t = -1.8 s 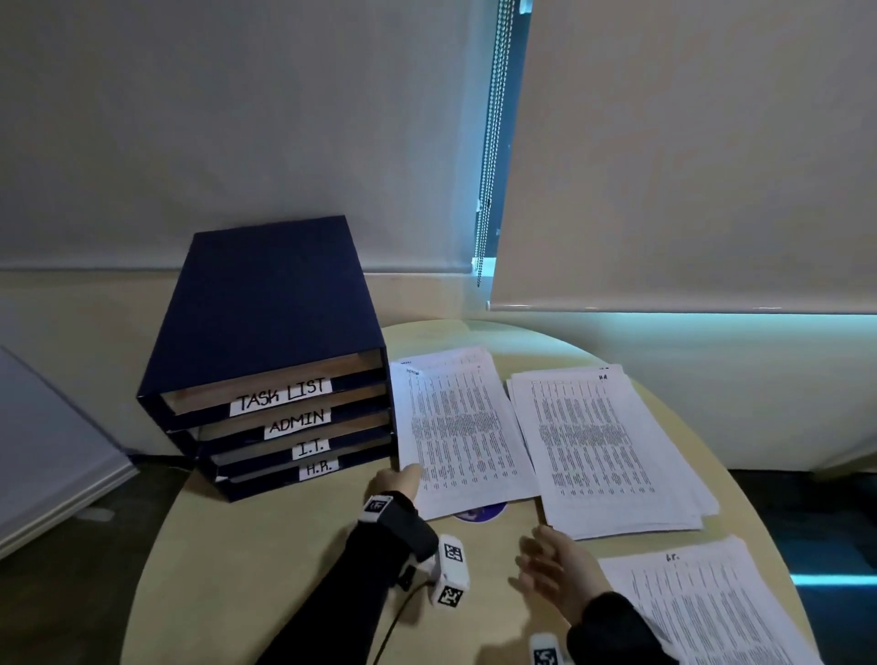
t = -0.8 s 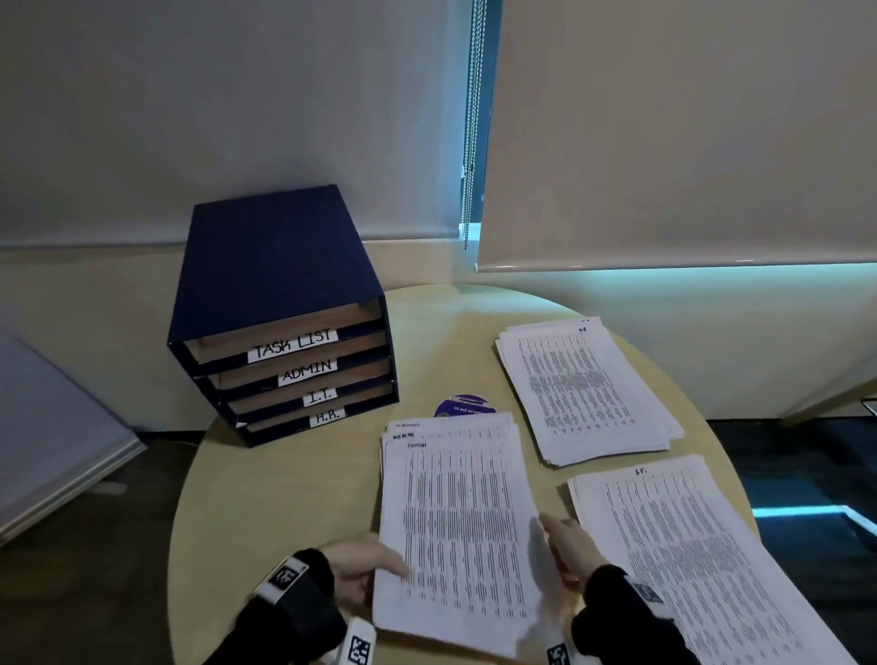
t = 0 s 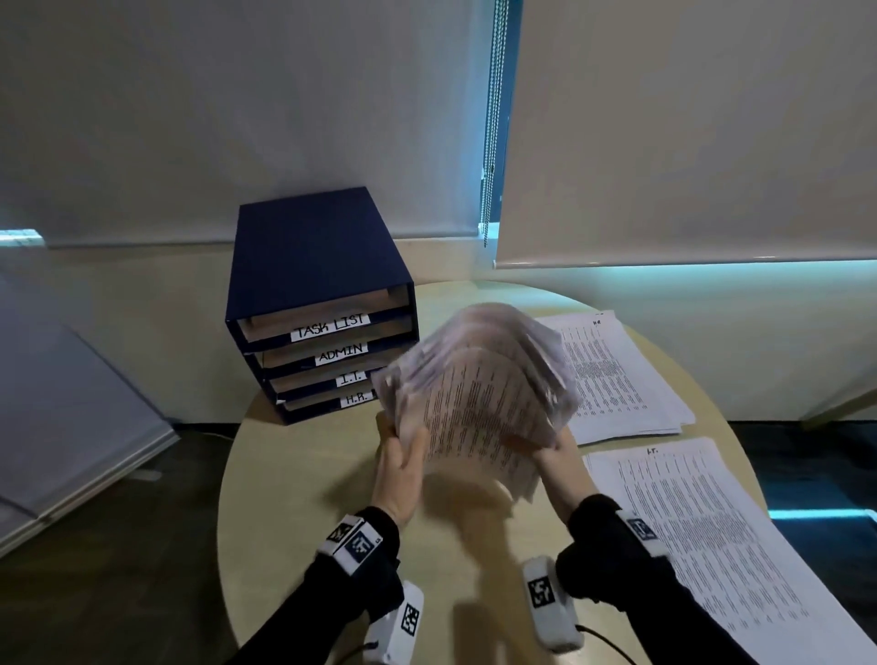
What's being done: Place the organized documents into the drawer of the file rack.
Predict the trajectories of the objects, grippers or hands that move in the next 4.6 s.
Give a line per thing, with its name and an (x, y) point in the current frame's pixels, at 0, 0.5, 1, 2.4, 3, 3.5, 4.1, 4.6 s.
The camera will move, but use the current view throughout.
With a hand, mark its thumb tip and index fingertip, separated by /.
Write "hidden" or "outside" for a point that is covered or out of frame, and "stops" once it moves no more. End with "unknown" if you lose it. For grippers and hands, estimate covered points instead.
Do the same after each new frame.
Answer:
paper stack marked Admin: (477, 398) (475, 424) (473, 423) (459, 448) (463, 448) (485, 454) (410, 453) (370, 435)
left hand: (424, 423)/(415, 414) (428, 396)/(387, 364) (429, 401)/(404, 379) (380, 382)/(375, 385) (392, 381)/(389, 397) (425, 422)/(461, 394) (360, 477)/(351, 454) (334, 476)/(306, 462)
right hand: (498, 439)/(513, 404) (546, 394)/(576, 348) (550, 425)/(528, 355) (544, 450)/(531, 402) (547, 438)/(533, 417) (548, 416)/(536, 410) (475, 500)/(475, 486) (458, 471)/(445, 448)

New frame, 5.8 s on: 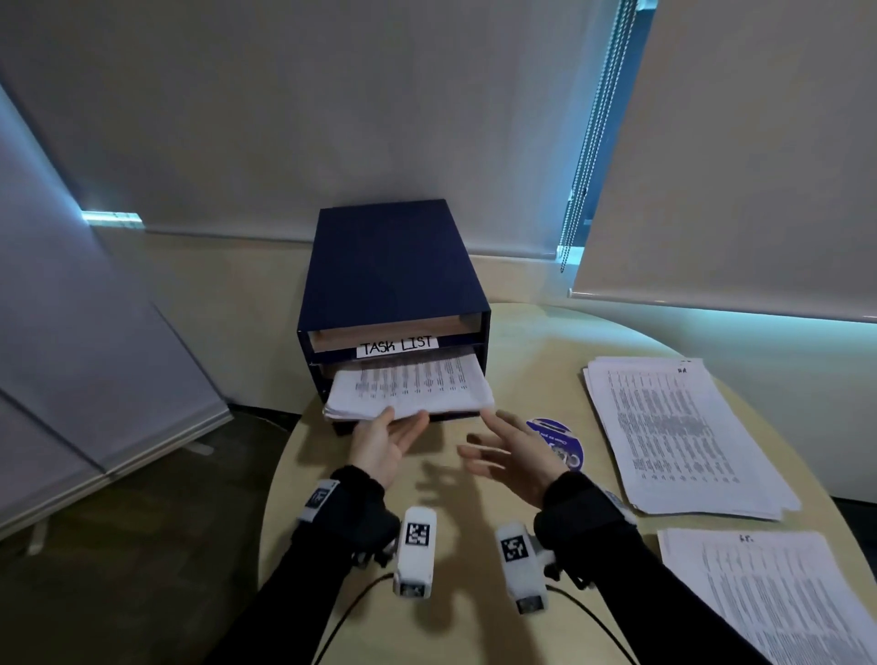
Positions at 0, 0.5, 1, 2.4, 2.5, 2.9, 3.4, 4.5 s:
paper stack marked I.T.: (774, 603) (774, 603) outside (622, 529) (624, 531) (631, 527) (641, 532) (429, 481)
left hand: (396, 408)/(399, 399) (411, 386)/(416, 373) (684, 612)/(682, 621) (541, 464)/(508, 422) (537, 466)/(510, 427) (524, 396)/(521, 419) (565, 420)/(527, 413) (368, 533)/(355, 513)
right hand: (479, 416)/(484, 415) (631, 567)/(619, 561) (808, 632)/outside (648, 503)/(647, 476) (662, 494)/(679, 461) (681, 527)/(667, 439) (657, 508)/(671, 474) (496, 498)/(486, 478)

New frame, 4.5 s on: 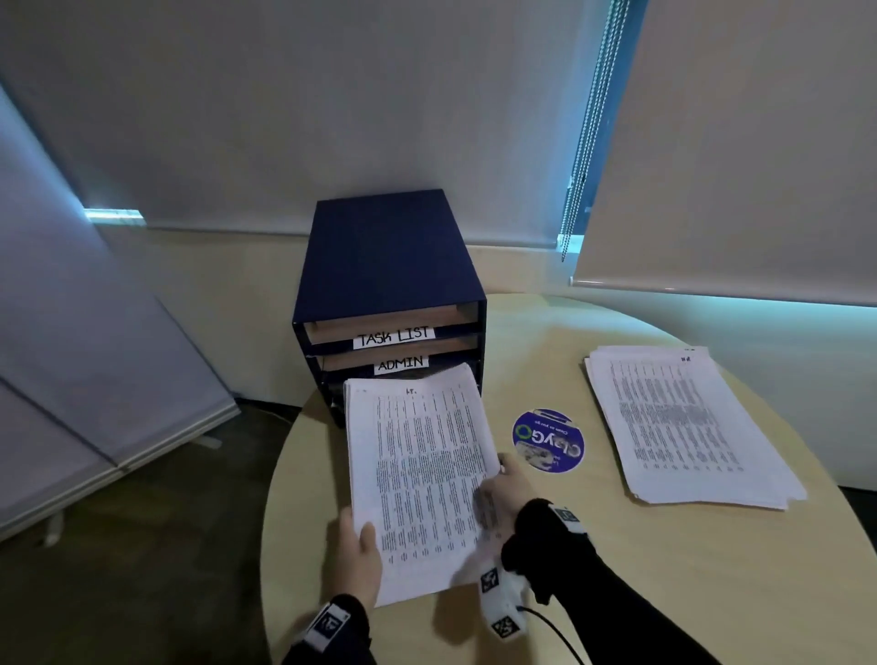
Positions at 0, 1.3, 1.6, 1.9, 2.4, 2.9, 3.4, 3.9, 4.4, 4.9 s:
paper stack marked H.R.: (681, 422) (681, 422) (681, 422) (681, 422) (677, 418) (587, 512) (556, 551) (564, 511) (570, 491) (580, 506)
left hand: (365, 525)/(353, 505) (401, 390)/(400, 388) (431, 405)/(434, 400) (602, 462)/(587, 460) (617, 460)/(598, 460) (514, 495)/(482, 487) (494, 523)/(473, 527) (508, 464)/(486, 459) (516, 460)/(467, 423) (508, 473)/(498, 451)
right hand: (492, 490)/(482, 469) (600, 512)/(590, 524) (703, 521)/(702, 524) (774, 491)/(807, 495) (744, 497)/(754, 499) (662, 632)/(644, 603) (617, 587)/(628, 570) (633, 559)/(632, 533) (613, 505)/(636, 468) (670, 507)/(661, 427)

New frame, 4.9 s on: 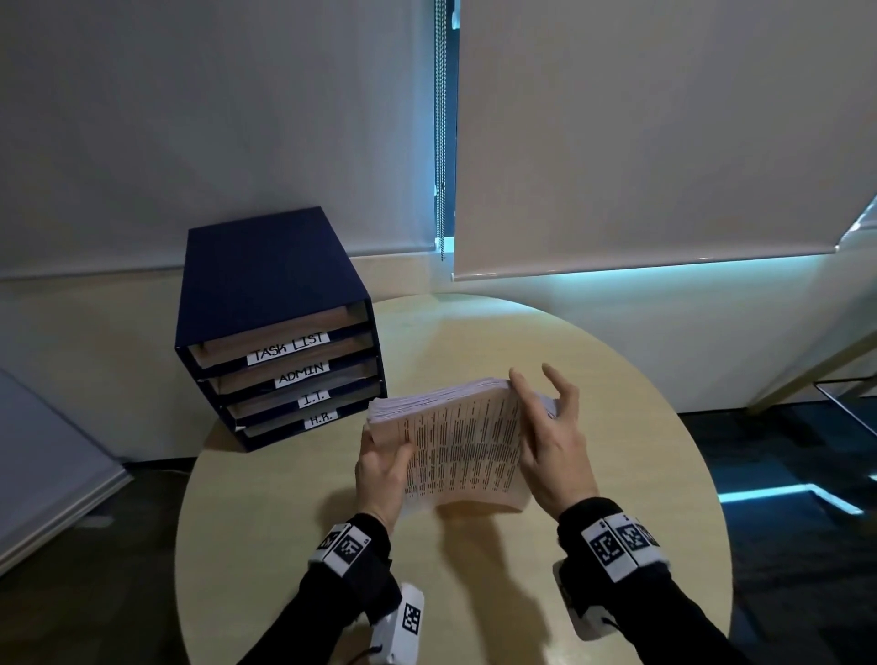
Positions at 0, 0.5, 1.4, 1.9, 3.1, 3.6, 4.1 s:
paper stack marked H.R.: (462, 446) (477, 430) (454, 458) (456, 449) (359, 469) (326, 430) hidden
left hand: (410, 443)/(400, 427) (429, 406)/(438, 392) (369, 404)/(360, 409) (390, 426)/(409, 399) (330, 526)/(323, 513) (272, 450)/(295, 457) (309, 416)/(313, 415)
right hand: (532, 432)/(513, 370) (497, 396)/(487, 355) (505, 464)/(506, 436) (507, 449)/(504, 435) (432, 474)/(424, 456) (391, 454)/(385, 442) (405, 464)/(401, 463)

